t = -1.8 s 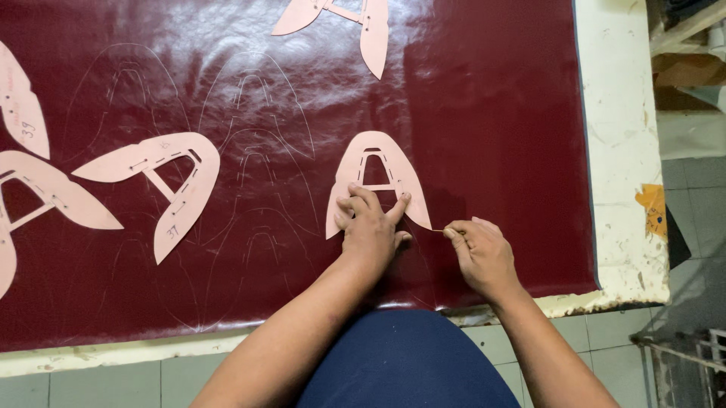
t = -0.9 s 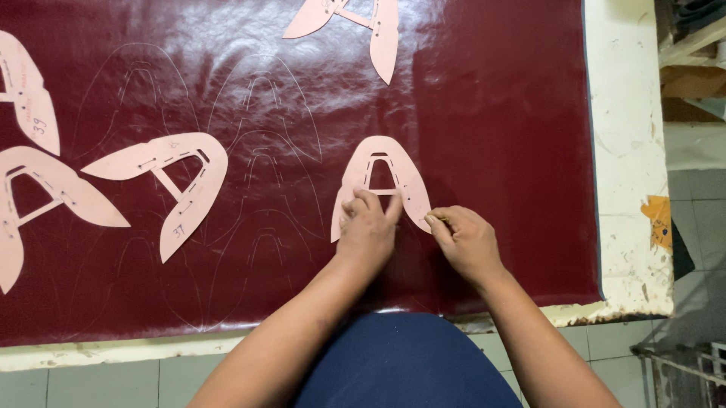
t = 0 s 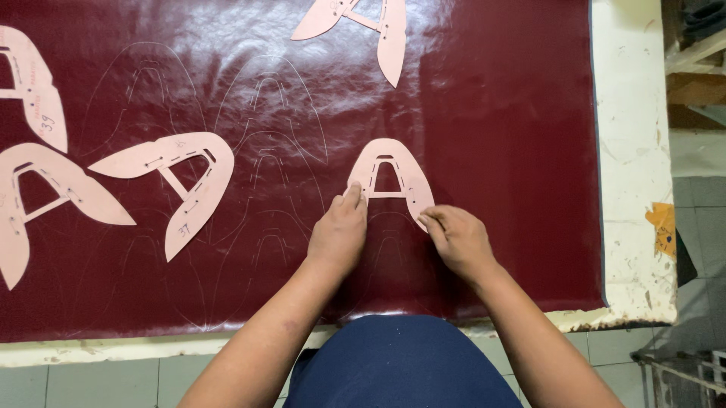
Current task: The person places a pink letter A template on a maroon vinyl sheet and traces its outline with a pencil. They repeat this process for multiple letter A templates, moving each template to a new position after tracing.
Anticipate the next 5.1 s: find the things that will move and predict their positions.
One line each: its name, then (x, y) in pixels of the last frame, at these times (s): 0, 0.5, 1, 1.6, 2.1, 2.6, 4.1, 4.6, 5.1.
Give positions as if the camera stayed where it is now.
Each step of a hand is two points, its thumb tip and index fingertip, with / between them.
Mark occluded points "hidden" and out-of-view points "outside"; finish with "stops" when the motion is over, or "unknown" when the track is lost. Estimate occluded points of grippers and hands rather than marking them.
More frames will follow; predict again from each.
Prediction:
pink A-shaped template: (388, 194) (384, 195) (383, 195) (379, 192) (377, 192) (374, 183) (378, 194) (373, 193) (373, 169)
thin gold marking pen: (432, 215) (424, 194) (424, 194) (406, 174) (384, 156) (384, 186) (345, 242) (382, 171) (374, 181)
left hand: (355, 220)/(361, 195) (352, 221)/(356, 195) (351, 220)/(358, 199) (348, 218)/(354, 198) (347, 217)/(354, 197) (338, 216)/(348, 200) (341, 219)/(350, 202) (355, 206)/(355, 196) (358, 200)/(359, 186)
right hand: (423, 218)/(425, 214) (411, 197)/(411, 194) (413, 195)/(409, 193) (395, 175)/(396, 174) (373, 159)/(374, 153) (377, 188)/(375, 184) (340, 248)/(332, 241) (379, 173)/(374, 169) (369, 183)/(368, 179)

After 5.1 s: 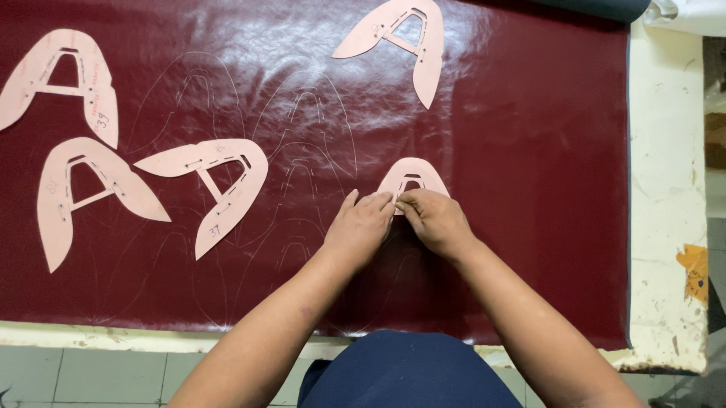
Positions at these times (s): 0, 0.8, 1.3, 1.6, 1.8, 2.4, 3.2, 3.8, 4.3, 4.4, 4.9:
pink A-shaped template: (407, 190) (409, 210) (415, 210) (419, 210) (423, 211) (424, 213) (424, 212) (426, 212) (419, 212) stops
thin gold marking pen: (407, 203) (409, 179) (419, 169) (430, 169) (438, 171) (441, 185) (454, 205) (462, 210) (466, 218) (466, 218) (452, 211)
left hand: (390, 220)/(391, 206) (383, 216)/(393, 198) (390, 211)/(402, 190) (394, 215)/(411, 204) (397, 220)/(417, 212) (397, 218)/(416, 214) (401, 218)/(417, 212) (400, 218)/(419, 212) (391, 212)/(407, 192) (391, 211)/(403, 194) (379, 218)/(391, 205)
right hand: (402, 204)/(401, 200) (406, 183)/(404, 179) (417, 168)/(414, 165) (424, 167)/(424, 164) (430, 170)/(430, 170) (434, 184)/(434, 181) (447, 204)/(444, 203) (452, 208)/(448, 205) (461, 214)/(454, 217) (460, 216)/(455, 218) (447, 210)/(444, 207)

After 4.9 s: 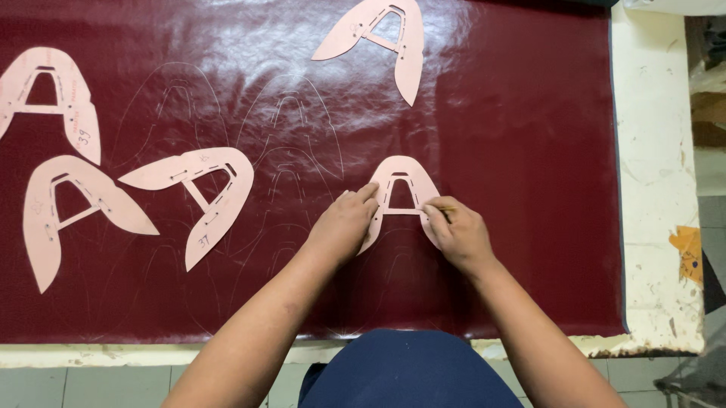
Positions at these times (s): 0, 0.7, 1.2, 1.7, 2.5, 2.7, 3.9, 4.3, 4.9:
pink A-shaped template: (402, 211) (400, 190) (400, 201) (405, 204) (401, 223) (403, 214) (409, 128) stops
thin gold marking pen: (436, 210) (395, 204) (390, 219) (401, 132) (445, 174) (473, 193) (465, 150) stops
left hand: (363, 221)/(374, 207) (363, 225)/(371, 211) (374, 222)/(371, 211) (384, 239)/(377, 199) (383, 243)/(368, 213) (378, 234)/(376, 210) (358, 149)/(366, 133) (363, 161)/(365, 139) (362, 161)/(367, 143)
right hand: (430, 209)/(427, 206) (388, 208)/(385, 204) (386, 222)/(383, 214) (401, 137)/(395, 121) (439, 178)/(434, 191) (468, 175)/(442, 191) (454, 152)/(454, 140) stops

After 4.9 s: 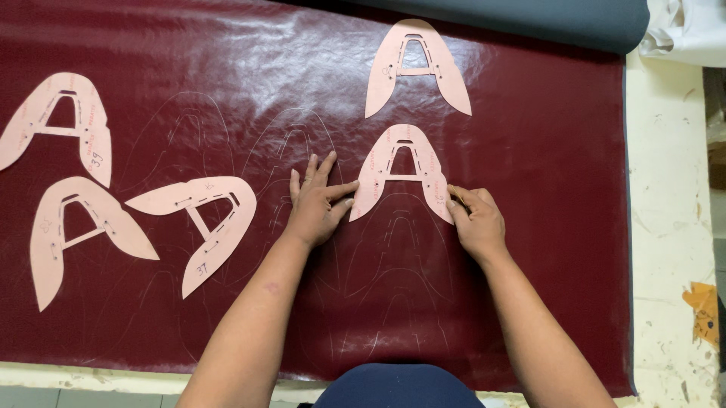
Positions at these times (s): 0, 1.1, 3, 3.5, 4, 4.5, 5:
pink A-shaped template: (404, 177) (402, 176) (368, 168) (389, 190) (410, 184) (417, 181) (421, 179)
left hand: (354, 203)/(359, 185) (358, 205)/(359, 183) (354, 217)/(357, 198) (367, 217)/(369, 197) (371, 210)/(371, 188) (375, 207)/(376, 189) (379, 204)/(379, 187)

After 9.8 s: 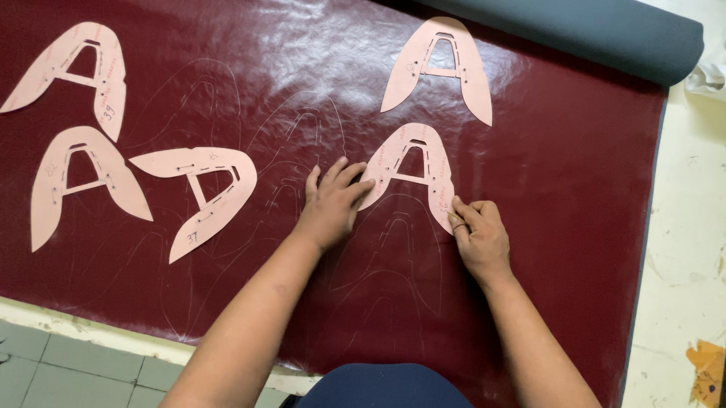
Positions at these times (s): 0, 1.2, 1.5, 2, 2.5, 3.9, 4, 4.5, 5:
pink A-shaped template: (410, 178) (407, 153) (419, 180) (426, 164) (409, 174) stops
thin gold marking pen: (459, 216) (388, 176) (355, 189) (358, 172) (427, 110) (458, 231) (451, 220) (464, 207) (460, 203)
left hand: (353, 203)/(371, 184) (437, 244)/(427, 196) (429, 235)/(426, 198) (433, 238)/(423, 201) (437, 239)/(440, 197) (436, 245)/(441, 202) (436, 244)/(441, 201) (435, 249)/(442, 205) (430, 259)/(440, 216)
right hand: (451, 216)/(453, 200) (392, 169)/(389, 168) (345, 194)/(351, 195) (354, 166)/(360, 168) (418, 110)/(422, 108) (453, 230)/(454, 226) (448, 223)/(447, 218) (459, 205)/(459, 204) (451, 203)/(453, 203)

